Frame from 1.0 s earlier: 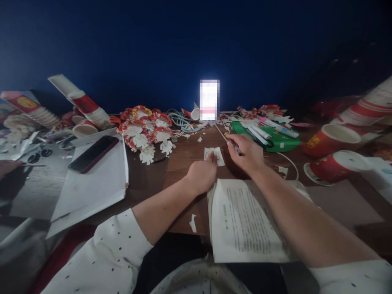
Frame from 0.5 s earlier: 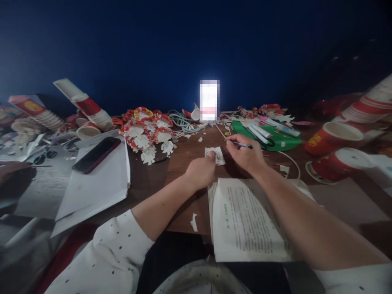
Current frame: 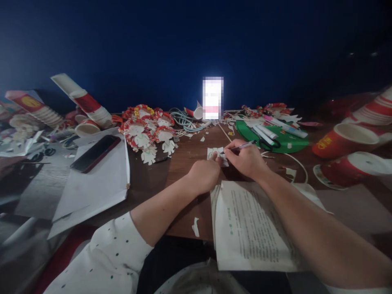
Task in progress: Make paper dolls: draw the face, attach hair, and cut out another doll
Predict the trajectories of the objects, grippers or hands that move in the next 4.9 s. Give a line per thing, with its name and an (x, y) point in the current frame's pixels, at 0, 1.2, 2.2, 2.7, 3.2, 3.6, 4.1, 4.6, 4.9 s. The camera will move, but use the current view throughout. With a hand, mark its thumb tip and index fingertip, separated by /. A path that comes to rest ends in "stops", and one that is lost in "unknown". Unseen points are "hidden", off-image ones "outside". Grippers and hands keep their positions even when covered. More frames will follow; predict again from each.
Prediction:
black and clear pen: (241, 147) (240, 150) (239, 150) (239, 150) (239, 149) (238, 150) (244, 146) (234, 148) (229, 147)
right hand: (226, 149)/(225, 151) (226, 153)/(228, 157) (225, 151)/(226, 155) (226, 153)/(227, 157) (225, 151)/(225, 155) (225, 151)/(227, 156) (228, 150)/(229, 154) (220, 148)/(221, 151) (215, 149)/(216, 152)

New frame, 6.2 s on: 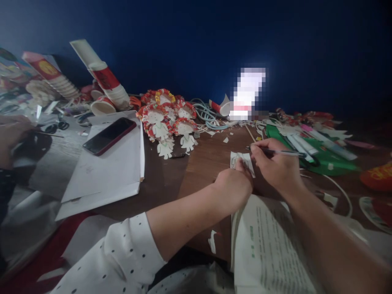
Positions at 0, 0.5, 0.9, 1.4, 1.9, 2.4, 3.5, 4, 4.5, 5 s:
black and clear pen: (279, 153) (258, 164) (250, 163) (258, 162) (275, 158) (271, 161) (265, 163) (281, 165) (270, 164) (270, 164)
small white paper square: (243, 163) (243, 163) (240, 159) (244, 153) (254, 148) (248, 150) (239, 150) (234, 147) stops
white cut-out doll template: (241, 164) (241, 164) (239, 162) (237, 162) (225, 151) (228, 146) hidden hidden hidden hidden
left hand: (240, 181)/(246, 167) (238, 179)/(245, 164) (237, 178)/(244, 166) (233, 151)/(224, 143) (222, 152)/(220, 143) (239, 151)/(235, 151) (249, 152)/(242, 146) (244, 148)/(236, 146) stops
right hand: (254, 147)/(251, 148) (248, 161)/(250, 155) (248, 160)/(249, 153) (255, 152)/(257, 145) (270, 145)/(273, 142) (265, 147)/(268, 143) (256, 151)/(258, 144) (264, 155)/(258, 146) (255, 156)/(249, 150) (254, 156)/(248, 150)

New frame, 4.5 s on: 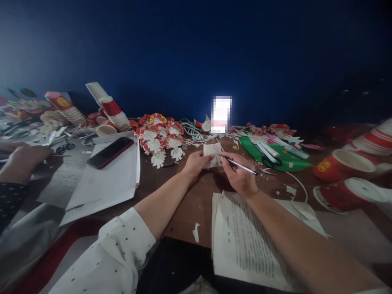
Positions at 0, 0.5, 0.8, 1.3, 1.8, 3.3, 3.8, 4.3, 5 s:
black and clear pen: (239, 165) (238, 165) (238, 165) (238, 165) (240, 166) (229, 163) stops
small white paper square: (213, 154) (213, 155) (213, 155) (213, 155) (213, 155) (208, 153) (210, 155) (214, 138) (233, 143)
black-handled scissors: (272, 160) (272, 160) (272, 160) (272, 160) (272, 160) (268, 157) (265, 148) (246, 149) (249, 148)
left hand: (217, 155)/(214, 154) (217, 155)/(214, 154) (217, 155)/(214, 154) (217, 155)/(215, 154) (217, 155)/(214, 154) (213, 153)/(209, 151) (213, 153)/(210, 152) (217, 140)/(215, 136) (231, 146)/(229, 141)
right hand: (224, 158)/(220, 154) (223, 158)/(220, 154) (223, 158)/(220, 155) (223, 158)/(220, 155) (225, 157)/(221, 153) (273, 159)/(273, 153) (258, 149)/(259, 145) (244, 150)/(242, 143) (239, 150)/(244, 145)

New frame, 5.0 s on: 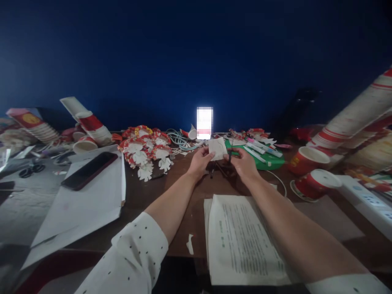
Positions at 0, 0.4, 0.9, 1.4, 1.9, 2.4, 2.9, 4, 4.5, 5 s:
small white paper square: (217, 149) (221, 148) (218, 145) (218, 147) (217, 147) (211, 150) (204, 146) stops
black-handled scissors: (231, 153) (235, 151) (233, 151) (234, 152) (233, 151) (228, 155) (219, 160) (214, 159) stops
left hand: (216, 152)/(214, 148) (218, 155)/(213, 155) (215, 153)/(210, 154) (215, 154)/(211, 155) (218, 154)/(213, 155) (217, 153)/(214, 150) (208, 147)/(206, 147) stops
right hand: (224, 155)/(227, 150) (228, 153)/(232, 149) (226, 153)/(230, 149) (226, 152)/(231, 149) (225, 153)/(230, 149) (221, 156)/(225, 151) (216, 159)/(217, 159) (212, 164)/(213, 164) stops

